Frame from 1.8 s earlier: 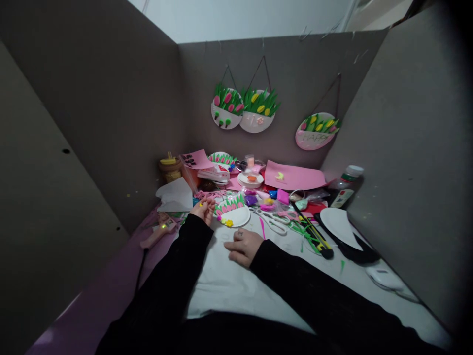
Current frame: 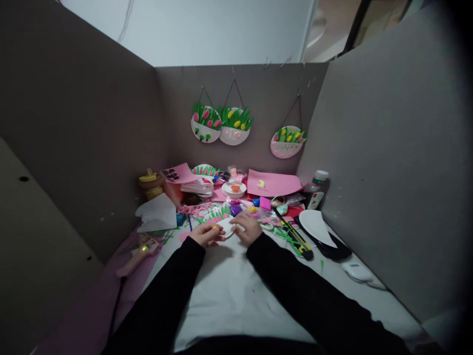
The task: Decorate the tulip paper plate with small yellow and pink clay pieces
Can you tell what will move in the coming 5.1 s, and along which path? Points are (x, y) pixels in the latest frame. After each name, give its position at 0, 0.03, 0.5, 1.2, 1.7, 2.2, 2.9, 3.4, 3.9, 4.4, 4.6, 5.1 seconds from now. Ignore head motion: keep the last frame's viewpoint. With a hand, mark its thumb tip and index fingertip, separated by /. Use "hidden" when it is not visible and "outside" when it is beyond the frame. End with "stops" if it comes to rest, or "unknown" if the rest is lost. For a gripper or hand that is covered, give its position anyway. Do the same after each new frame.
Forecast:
clear packet of yellow clay: (253, 209) (251, 210) (229, 225) (222, 242) (208, 230) (211, 234) (215, 239) (222, 236) (222, 237) (222, 237) (219, 236) (218, 236)
small yellow clay piece: (215, 228) (214, 227) hidden hidden (238, 229) hidden hidden hidden hidden hidden hidden hidden
left hand: (220, 229)/(220, 229) (219, 227)/(218, 226) (218, 227)/(217, 220) (208, 219)/(221, 226) (219, 229)/(215, 225) (226, 241)/(224, 234) (228, 247)/(223, 238) (230, 246)/(227, 241) (231, 247)/(223, 235) (228, 239)/(226, 229) (229, 241)/(222, 226) (226, 240)/(219, 225)
right hand: (232, 225)/(230, 222) (236, 220)/(233, 218) (237, 217)/(237, 220) (227, 222)/(224, 228) (231, 226)/(231, 224) (228, 245)/(218, 237) (226, 243)/(220, 245) (221, 245)/(217, 233) (218, 250)/(214, 244) (229, 230)/(230, 232) (230, 228)/(233, 232) (226, 231)/(233, 234)

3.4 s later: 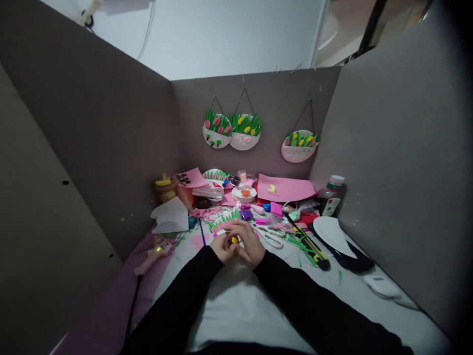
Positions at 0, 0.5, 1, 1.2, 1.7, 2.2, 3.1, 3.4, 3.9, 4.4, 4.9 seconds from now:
left hand: (241, 249)/(238, 245) (242, 251)/(234, 238) (240, 242)/(236, 233) (240, 245)/(233, 230) (237, 244)/(230, 228) (230, 233)/(226, 223) (225, 230)/(224, 233) (230, 233)/(230, 237) (225, 229)/(225, 231) (223, 229)/(224, 231) (227, 233)/(228, 237)
right hand: (233, 248)/(228, 236) (229, 253)/(225, 247) (240, 234)/(241, 236) (241, 232)/(244, 236) (237, 234)/(244, 238) (241, 231)/(242, 234) (240, 235)/(239, 237) (239, 236)/(238, 238) (244, 230)/(242, 232) (243, 232)/(242, 235) (239, 236)/(238, 239)

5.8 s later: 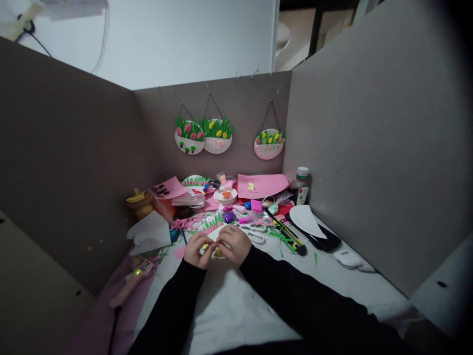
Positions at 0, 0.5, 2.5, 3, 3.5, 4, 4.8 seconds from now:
clear packet of yellow clay: (215, 249) (218, 247) hidden (269, 222) stops
right hand: (219, 243)/(217, 246) (223, 238)/(226, 240) (233, 227)/(228, 219) unknown

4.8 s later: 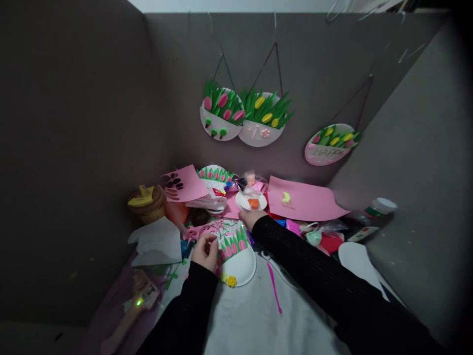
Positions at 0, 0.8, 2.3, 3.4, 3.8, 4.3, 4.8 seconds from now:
magenta clay lump: hidden (241, 227) hidden hidden (254, 221) stops
small clear plastic bag: hidden (248, 225) hidden (255, 227) (261, 228) (263, 226) (263, 222)
left hand: (216, 240)/(216, 238) (244, 241)/(235, 225) (264, 235)/(265, 231) (257, 228)/(255, 235) (258, 232)/(256, 235) (265, 239)/(260, 220) (260, 227)/(261, 220)
right hand: (245, 220)/(242, 218) (252, 233)/(259, 235) (265, 231)/(263, 238) (262, 233)/(259, 236) (272, 230)/(270, 236) (276, 226)/(280, 234) (272, 227)/(269, 219)

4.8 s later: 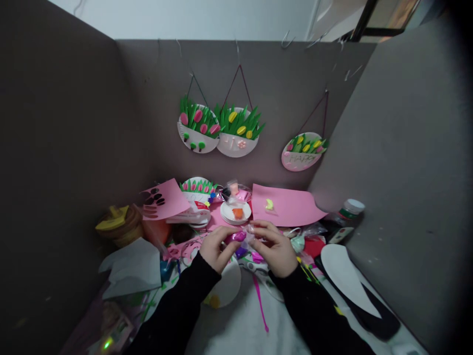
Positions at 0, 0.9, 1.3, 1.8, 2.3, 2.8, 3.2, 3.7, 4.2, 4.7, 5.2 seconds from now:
magenta clay lump: (238, 237) (230, 237) (231, 239) (234, 243) (232, 244) (222, 239) (227, 241) (220, 238) (221, 239) (227, 240) (232, 248)
small clear plastic bag: (245, 235) (242, 236) (241, 237) (243, 240) (239, 240) (233, 238) (241, 239) (232, 238) (235, 238) (241, 237) (238, 242)
left hand: (238, 242)/(240, 234) (238, 240)/(232, 233) (239, 240)/(227, 237) (239, 251)/(231, 243) (245, 249)/(233, 245) (237, 239)/(223, 234) (241, 242)/(232, 233) (236, 237)/(224, 232) (235, 236)/(225, 231) (241, 242)/(234, 231) (247, 257)/(242, 236)
right hand: (250, 240)/(248, 232) (251, 243)/(240, 240) (242, 247)/(238, 236) (246, 243)/(244, 240) (243, 247)/(241, 246) (279, 220)/(276, 215) (250, 238)/(248, 233) (264, 225)/(264, 229) (262, 238)/(265, 225) (249, 235)/(251, 235) (243, 247)/(243, 244)

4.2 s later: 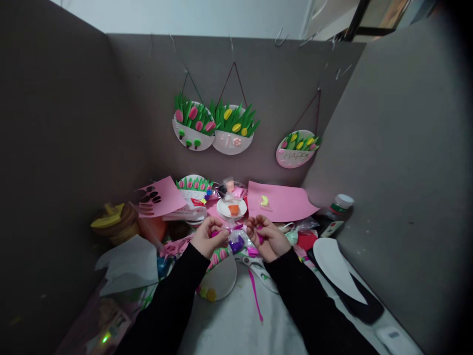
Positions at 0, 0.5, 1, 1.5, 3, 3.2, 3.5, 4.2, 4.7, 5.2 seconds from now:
magenta clay lump: (217, 234) (222, 235) (228, 243) (224, 235) hidden hidden hidden hidden hidden (259, 226)
small clear plastic bag: (230, 233) (236, 231) (234, 237) (234, 231) (234, 239) (234, 241) (236, 241) (235, 239) (235, 238) (202, 215)
left hand: (230, 231)/(220, 227) (236, 236)/(229, 226) (241, 250)/(237, 231) (236, 238)/(231, 224) (232, 234)/(228, 237) (233, 237)/(232, 239) (234, 241)/(234, 242) (237, 242)/(233, 244) (233, 241)/(231, 244) (206, 216)/(199, 208)
right hand: (256, 232)/(259, 220) (244, 230)/(245, 230) (238, 242)/(238, 238) (239, 235)/(241, 237) (240, 242)/(241, 243) (240, 243)/(241, 244) (239, 244)/(241, 245) (239, 246)/(240, 246) (240, 242)/(241, 245) (256, 227)/(252, 219)

